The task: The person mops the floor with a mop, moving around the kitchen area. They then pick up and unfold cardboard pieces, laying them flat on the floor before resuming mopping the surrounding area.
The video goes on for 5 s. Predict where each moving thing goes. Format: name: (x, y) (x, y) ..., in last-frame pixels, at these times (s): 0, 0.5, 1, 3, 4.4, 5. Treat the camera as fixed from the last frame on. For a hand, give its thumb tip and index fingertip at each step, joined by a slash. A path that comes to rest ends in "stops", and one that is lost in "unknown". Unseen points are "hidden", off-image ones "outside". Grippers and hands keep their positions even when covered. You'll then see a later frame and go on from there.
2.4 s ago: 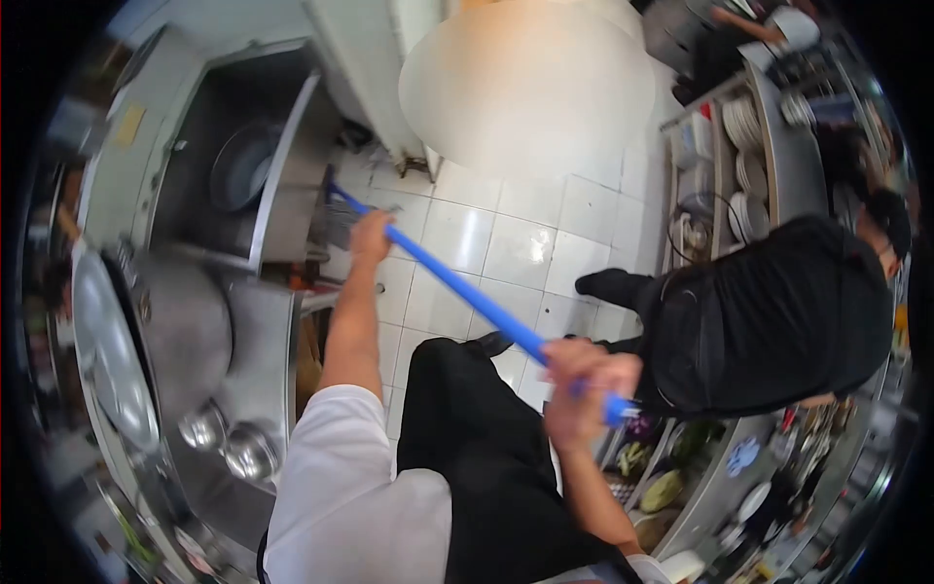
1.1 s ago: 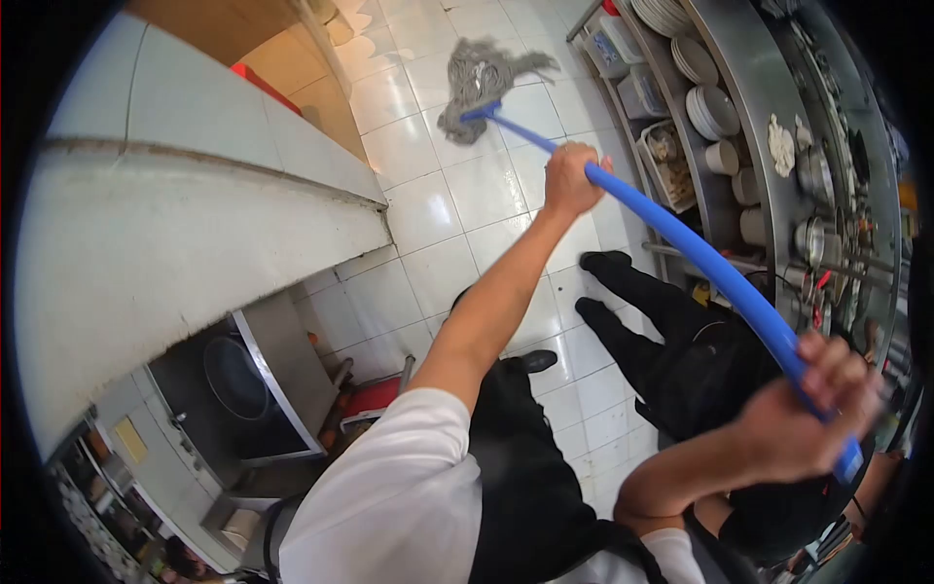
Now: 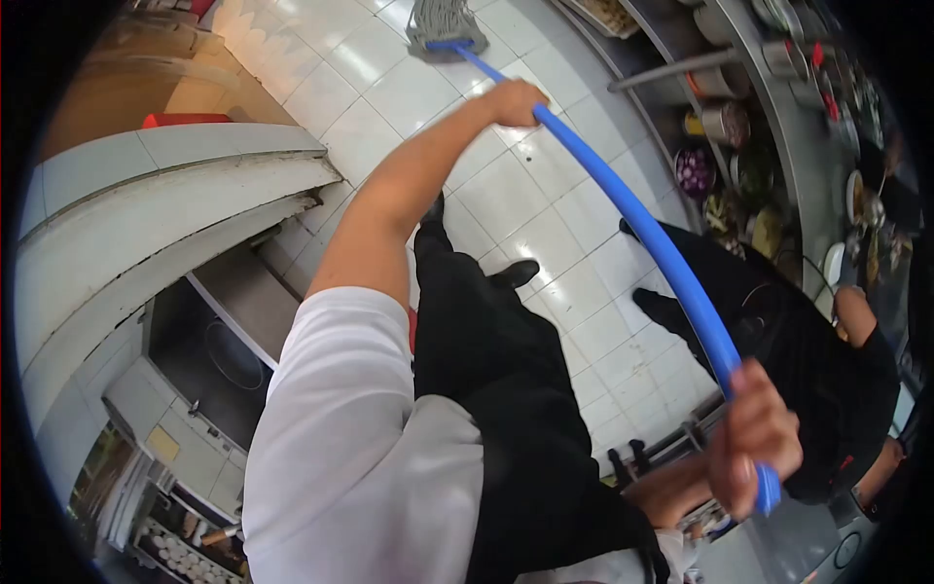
blue-handled string mop: (552, 123) (691, 421) (720, 308) (678, 482) (686, 167) (713, 363)
left hand: (541, 123)/(536, 115) (660, 414)/(656, 406) (652, 314)/(646, 301) (651, 500)/(647, 491) (612, 143)/(602, 123) (683, 337)/(680, 335)
right hand: (738, 473)/(743, 460) outside unknown

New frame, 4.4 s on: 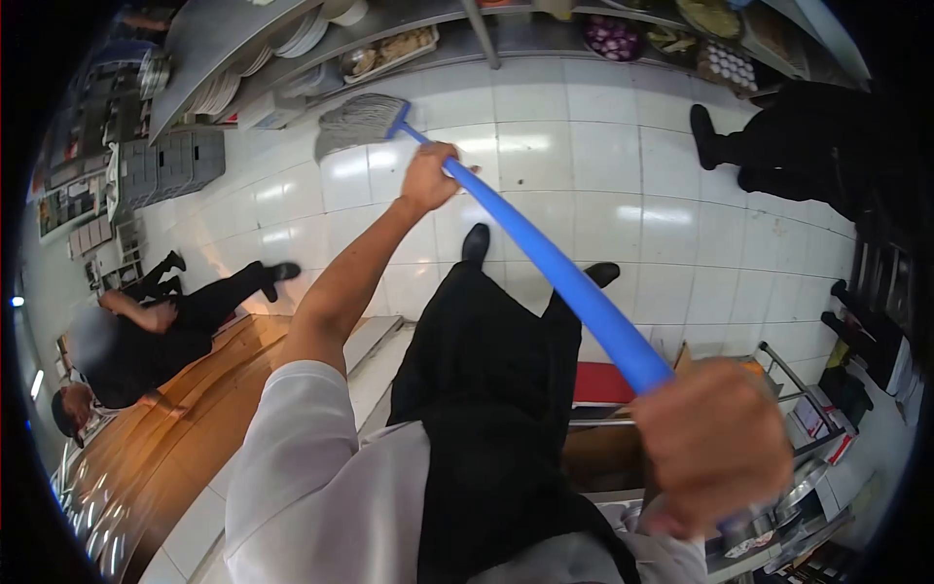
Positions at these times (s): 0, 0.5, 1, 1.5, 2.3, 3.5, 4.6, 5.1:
blue-handled string mop: (458, 172) (768, 231) (800, 415) (560, 438) (262, 380) (598, 498) (686, 465) (757, 453)
left hand: (477, 166)/(455, 163) (743, 208)/(737, 210) (798, 397)/(796, 393) unknown
right hand: (672, 496)/(697, 483) (850, 523)/(842, 519) unknown

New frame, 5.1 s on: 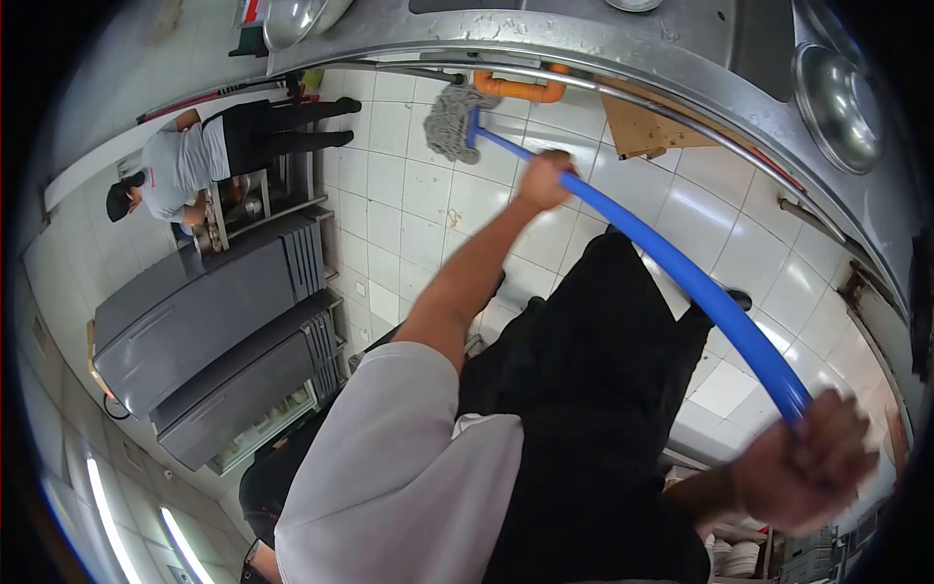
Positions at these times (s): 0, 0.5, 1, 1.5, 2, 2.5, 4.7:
blue-handled string mop: (572, 184) (590, 201) (575, 207) (622, 269) (730, 323) (508, 228) hidden
left hand: (575, 184)/(572, 180) (570, 207)/(564, 204) (566, 205)/(560, 201) (646, 311)/(650, 306) (730, 336)/(728, 331) (517, 225)/(508, 229) unknown

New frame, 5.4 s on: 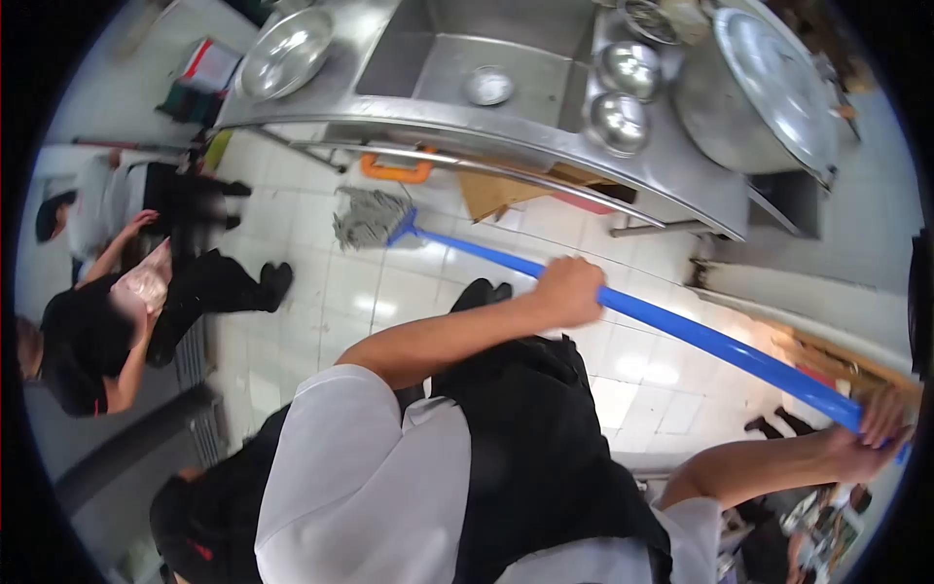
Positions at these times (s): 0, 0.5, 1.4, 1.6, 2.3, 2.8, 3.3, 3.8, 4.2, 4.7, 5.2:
blue-handled string mop: (601, 295) (691, 284) (772, 275) (742, 267) stops
flattened brown cardboard box: (496, 193) (496, 193) (496, 193) (496, 193) (495, 192) (480, 221) (502, 304) (654, 361) (593, 345) (574, 333) (551, 333)

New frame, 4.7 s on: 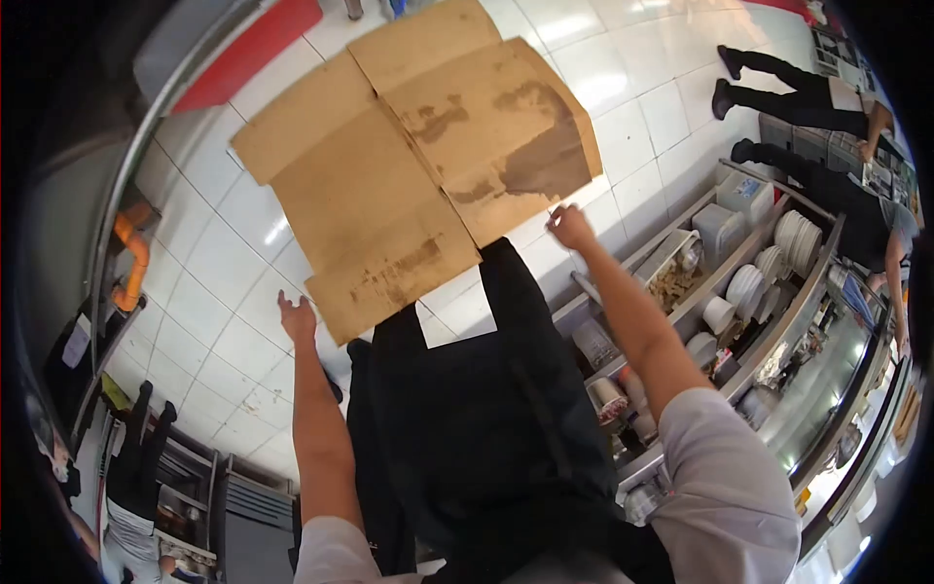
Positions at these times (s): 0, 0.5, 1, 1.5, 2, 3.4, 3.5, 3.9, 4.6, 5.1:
flattened brown cardboard box: (416, 161) (419, 170) (462, 149) (363, 206) (397, 163) (431, 175) stops
left hand: (303, 301)/(280, 291) (399, 270)/(387, 257) (528, 193)/(487, 185) (229, 479)/(219, 479) (241, 464)/(227, 468) (441, 327)/(420, 310) (450, 339)/(429, 324) (353, 433)/(344, 426) (504, 365)/(504, 353) (602, 395)/(601, 385)
right hand: (545, 223)/(552, 218) (532, 128)/(543, 124) (542, 278)/(524, 273) (549, 126)/(555, 125) (616, 112)/(614, 112) (667, 345)/(673, 323) (668, 317)/(670, 294) (620, 95)/(596, 57) (823, 107)/(815, 69) (556, 196)/(540, 187)

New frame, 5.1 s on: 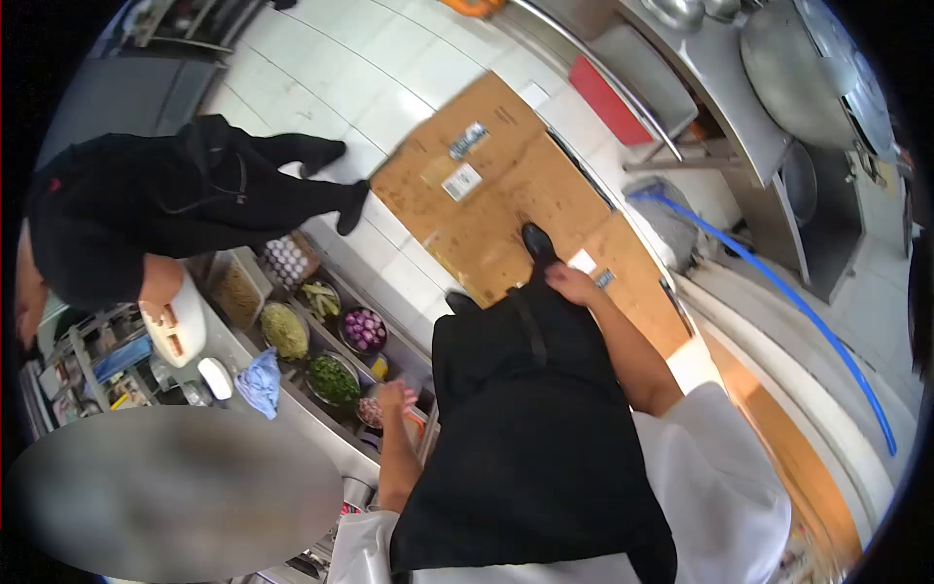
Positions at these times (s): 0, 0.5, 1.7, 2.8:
blue-handled string mop: (771, 273) (771, 273) (773, 259) outside
left hand: (396, 380)/(400, 379) (452, 225)/(451, 228) (793, 314)/(802, 280) (403, 28)/(387, 23)
right hand: (554, 277)/(555, 269) (774, 319)/(776, 316) unknown

